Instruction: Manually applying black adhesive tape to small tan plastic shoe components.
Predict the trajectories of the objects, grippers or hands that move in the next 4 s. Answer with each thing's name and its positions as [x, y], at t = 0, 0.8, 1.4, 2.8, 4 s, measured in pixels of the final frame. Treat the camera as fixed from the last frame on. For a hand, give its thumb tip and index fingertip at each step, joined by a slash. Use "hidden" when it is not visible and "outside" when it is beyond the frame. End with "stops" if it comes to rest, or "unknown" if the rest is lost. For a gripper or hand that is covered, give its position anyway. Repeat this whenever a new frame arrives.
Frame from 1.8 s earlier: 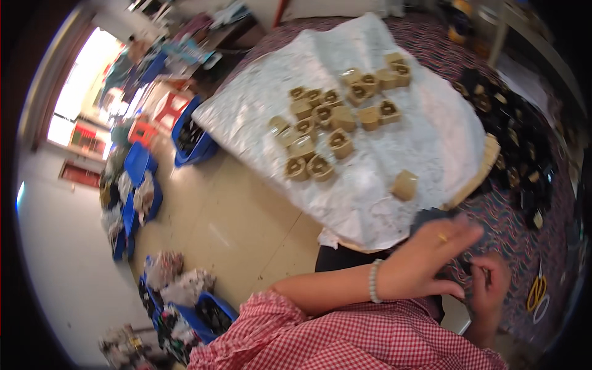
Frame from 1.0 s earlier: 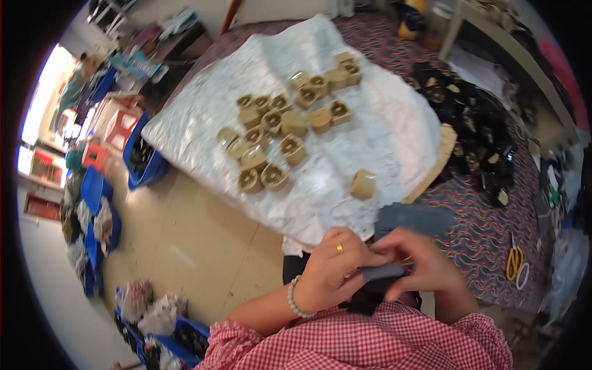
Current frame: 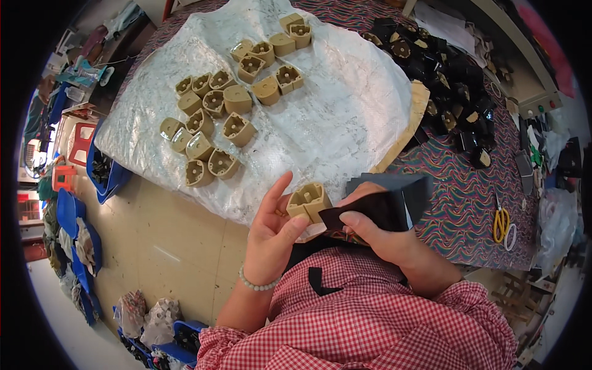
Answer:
tan plastic heel block: [309, 203] [313, 203] [311, 210] [317, 226] [321, 217]
glossy black tape strip: [368, 211] [373, 203] [376, 195] [348, 217] [331, 205]
left hand: [302, 218]/[290, 177] [317, 228]/[304, 186] [320, 236]/[309, 188] [335, 252]/[311, 177] [330, 237]/[328, 199]
right hand: [344, 217]/[341, 207] [340, 215]/[346, 200] [358, 208]/[358, 207] [336, 229]/[331, 212] [335, 227]/[343, 221]

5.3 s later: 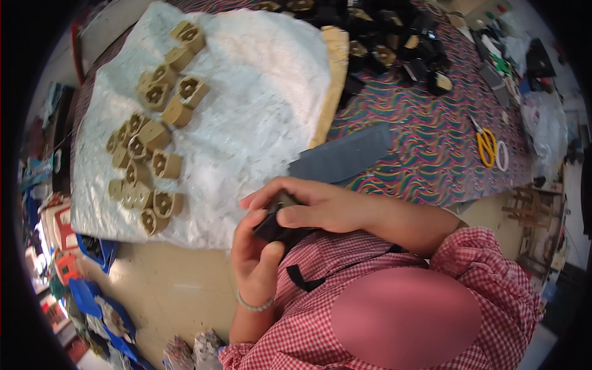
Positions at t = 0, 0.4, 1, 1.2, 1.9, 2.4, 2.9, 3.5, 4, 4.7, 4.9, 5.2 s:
tan plastic heel block: [280, 220] [260, 245] [282, 211] [281, 217] [282, 225] [284, 222] [268, 235] [273, 233] [265, 227] [267, 221] [267, 232] [275, 235]
glossy black tape strip: [274, 227] [251, 244] [271, 222] [269, 227] [306, 225] [270, 232] [263, 219] [266, 219] [268, 206] [282, 208] [283, 220] [273, 256]
left hand: [275, 249]/[254, 210] [239, 239]/[223, 208] [250, 220]/[269, 191] [246, 222]/[266, 193] [254, 219]/[267, 184] [238, 231]/[296, 213] [213, 232]/[279, 232] [218, 232]/[285, 216] [289, 237]/[230, 204] [250, 247]/[245, 187] [237, 243]/[244, 191] [295, 261]/[273, 196]
right hand: [277, 208]/[255, 211] [283, 272]/[248, 234] [288, 237]/[261, 179] [276, 244]/[246, 183] [288, 258]/[254, 198] [277, 236]/[257, 217] [272, 209]/[246, 207] [281, 243]/[249, 218] [279, 236]/[282, 221] [277, 235]/[274, 227] [276, 250]/[272, 238] [287, 235]/[312, 251]

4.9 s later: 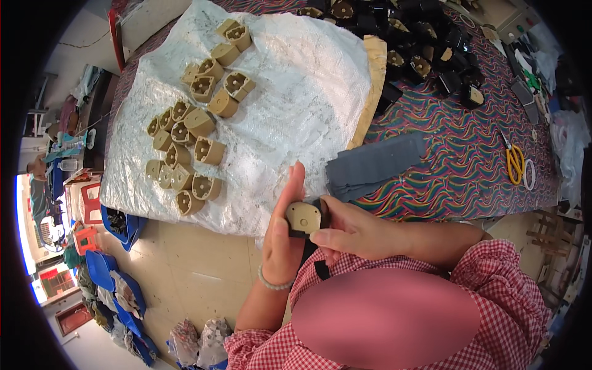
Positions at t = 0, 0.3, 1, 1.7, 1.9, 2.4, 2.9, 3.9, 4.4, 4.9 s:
tan plastic heel block: [304, 218] [312, 223] [335, 231] [431, 93] stops
glossy black tape strip: [321, 209] [307, 240] [330, 241] [424, 99] stops
glossy black tape strip: [376, 161] [376, 161] [376, 161] [376, 161] [376, 161] [376, 161] [376, 161] [384, 154] [502, 136] [338, 246]
left hand: [276, 224]/[288, 177] [328, 248]/[316, 185] [347, 256]/[334, 197] [359, 189]/[367, 165] [359, 187]/[366, 167] unknown
right hand: [311, 235]/[307, 226] [325, 222]/[344, 241] [337, 213]/[336, 237] [420, 162]/[425, 131] [408, 175]/[404, 152] [401, 173]/[401, 155] [406, 171]/[409, 165] [363, 182]/[363, 169] [509, 135]/[511, 130] [317, 261]/[305, 243]

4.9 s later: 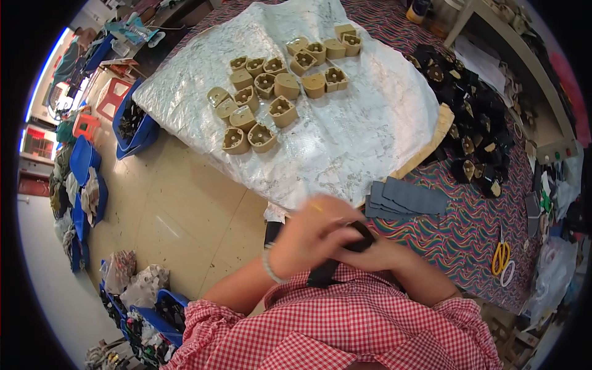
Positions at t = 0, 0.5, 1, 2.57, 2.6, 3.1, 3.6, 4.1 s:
tan plastic heel block: [235, 141] [230, 150] [163, 158] [319, 206] [324, 205] [336, 202] [333, 193] [332, 193]
glossy black tape strip: [344, 248] [325, 173] [329, 167] [389, 196] [384, 202] [404, 211] [387, 199] [383, 199]
tan plastic heel block: [243, 118] [243, 118] [178, 138] [329, 126] stops
left hand: [349, 232]/[358, 219] [235, 161]/[214, 137] [150, 166]/[164, 147] [292, 202]/[314, 182] [299, 203]/[321, 185] [333, 220]/[329, 184] [332, 212]/[326, 181] [332, 212]/[325, 181]
right hand: [328, 249]/[321, 231] [296, 174]/[298, 191] [302, 180]/[304, 190] [382, 196]/[372, 180] [377, 208]/[367, 193] [363, 213]/[361, 203] [353, 202]/[358, 197] [349, 200]/[355, 196]

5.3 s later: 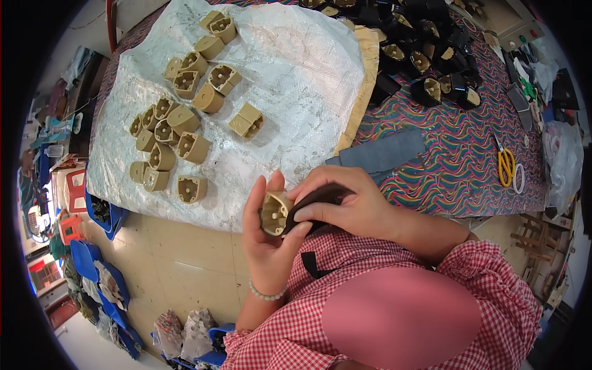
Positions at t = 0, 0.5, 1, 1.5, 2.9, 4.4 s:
tan plastic heel block: [276, 214] [281, 198] [286, 212] [287, 211] [299, 204] [297, 204]
glossy black tape strip: [314, 201] [306, 200] [306, 209] [287, 201] [292, 211] [279, 196]
left hand: [312, 231]/[266, 178] [306, 220]/[269, 176] [316, 229]/[285, 177] [302, 228]/[278, 182] [286, 228]/[281, 190] [259, 202]/[295, 177]
right hand: [303, 214]/[300, 198] [298, 201]/[302, 188] [314, 198]/[304, 194] [300, 217]/[307, 208] [300, 196]/[273, 189] [301, 238]/[281, 167]

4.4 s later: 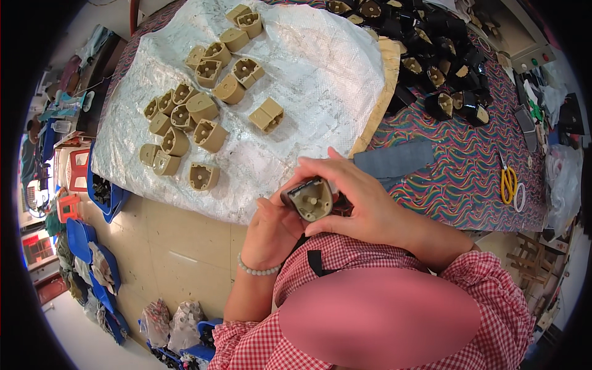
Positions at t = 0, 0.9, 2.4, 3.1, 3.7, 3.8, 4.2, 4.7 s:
tan plastic heel block: [311, 199] [299, 216] [303, 211] [308, 200] [319, 214] [321, 204] [342, 238] [442, 81]
glossy black tape strip: [294, 190] [292, 201] [316, 199] [325, 197] [312, 232] [327, 219] [328, 237] [435, 86]
left hand: [274, 193]/[309, 174] [246, 203]/[321, 208] [316, 225]/[298, 180] [304, 216]/[293, 160] [329, 252]/[316, 176] [326, 239]/[316, 174] [328, 262]/[336, 199] [342, 207]/[350, 188]
right hand: [312, 233]/[301, 162] [308, 212]/[281, 194] [312, 209]/[304, 172] [315, 214]/[312, 214] [328, 221]/[337, 240] [330, 203]/[337, 232] [340, 202]/[331, 256] [402, 166]/[405, 147]

